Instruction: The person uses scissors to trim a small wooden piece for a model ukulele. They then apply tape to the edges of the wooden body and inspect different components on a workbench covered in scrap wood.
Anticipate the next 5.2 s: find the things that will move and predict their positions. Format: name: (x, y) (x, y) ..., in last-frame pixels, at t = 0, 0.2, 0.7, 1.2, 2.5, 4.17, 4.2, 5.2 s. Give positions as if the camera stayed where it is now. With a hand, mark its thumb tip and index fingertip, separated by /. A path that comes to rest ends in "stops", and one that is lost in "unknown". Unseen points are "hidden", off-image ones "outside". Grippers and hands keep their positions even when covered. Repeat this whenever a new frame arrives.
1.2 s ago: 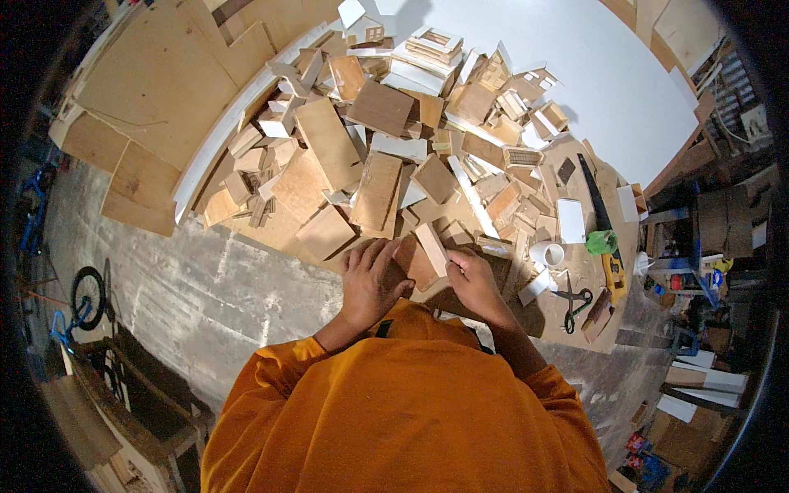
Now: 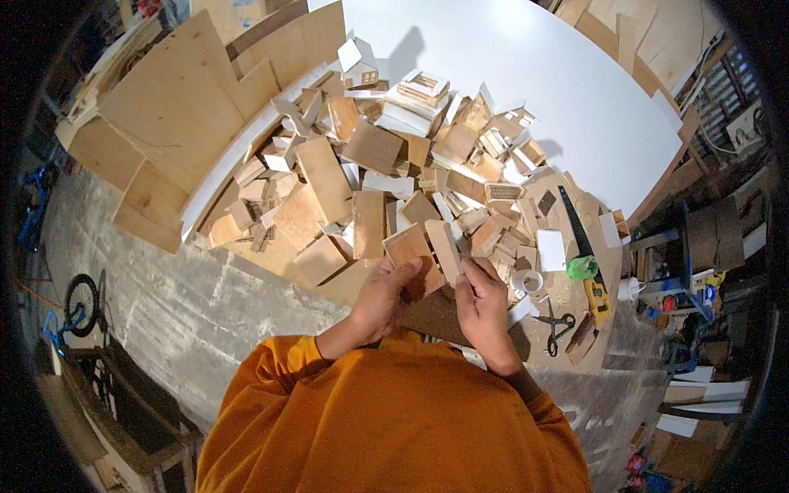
narrow pale wooden block: (444, 251) (440, 253) (441, 249) (443, 241) (436, 266) (473, 291) (473, 292) (484, 279)
tan rectangular wooden panel: (369, 224) (369, 224) (369, 224) (369, 224) (369, 224) (369, 224) (376, 213) (454, 264)
left hand: (415, 265)/(429, 254) (416, 257)/(428, 249) (419, 255)/(431, 244) (421, 240)/(438, 232) (417, 262)/(427, 255) (408, 280)/(422, 252) (412, 282)/(426, 258) (443, 264)/(454, 267)
right hand: (461, 281)/(459, 260) (455, 280)/(453, 262) (457, 279)/(456, 257) (465, 280)/(459, 252) (440, 296)/(448, 268) (481, 305)/(485, 298) (481, 306)/(485, 297) (486, 295)/(495, 279)

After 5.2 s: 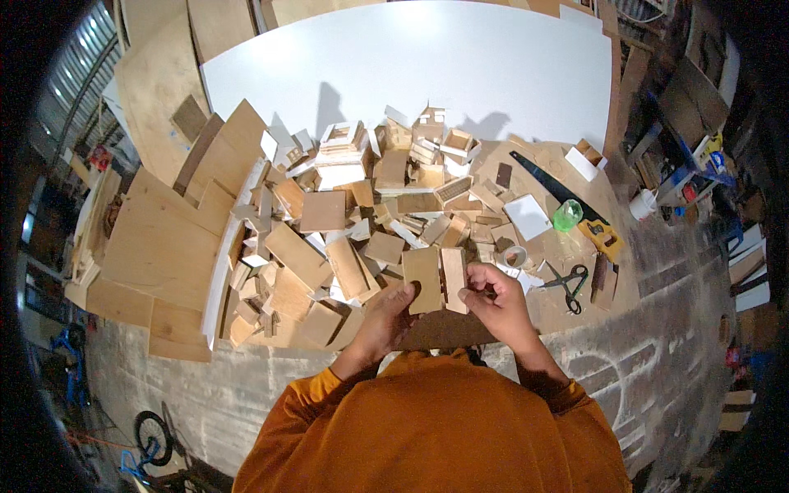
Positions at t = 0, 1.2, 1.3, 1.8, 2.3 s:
narrow pale wooden block: (454, 280) (465, 273) (474, 269) (541, 247) (560, 239)
tan rectangular wooden panel: (422, 280) (432, 274) (442, 273) (509, 258) (522, 250)
left hand: (410, 284)/(427, 281) (437, 290)/(447, 283) (447, 287)/(456, 279) (520, 275)/(523, 266) (534, 267)/(534, 255)
right hand: (462, 293)/(465, 275) (477, 288)/(477, 263) (488, 283)/(487, 260) (552, 267)/(554, 245) (569, 258)/(568, 236)

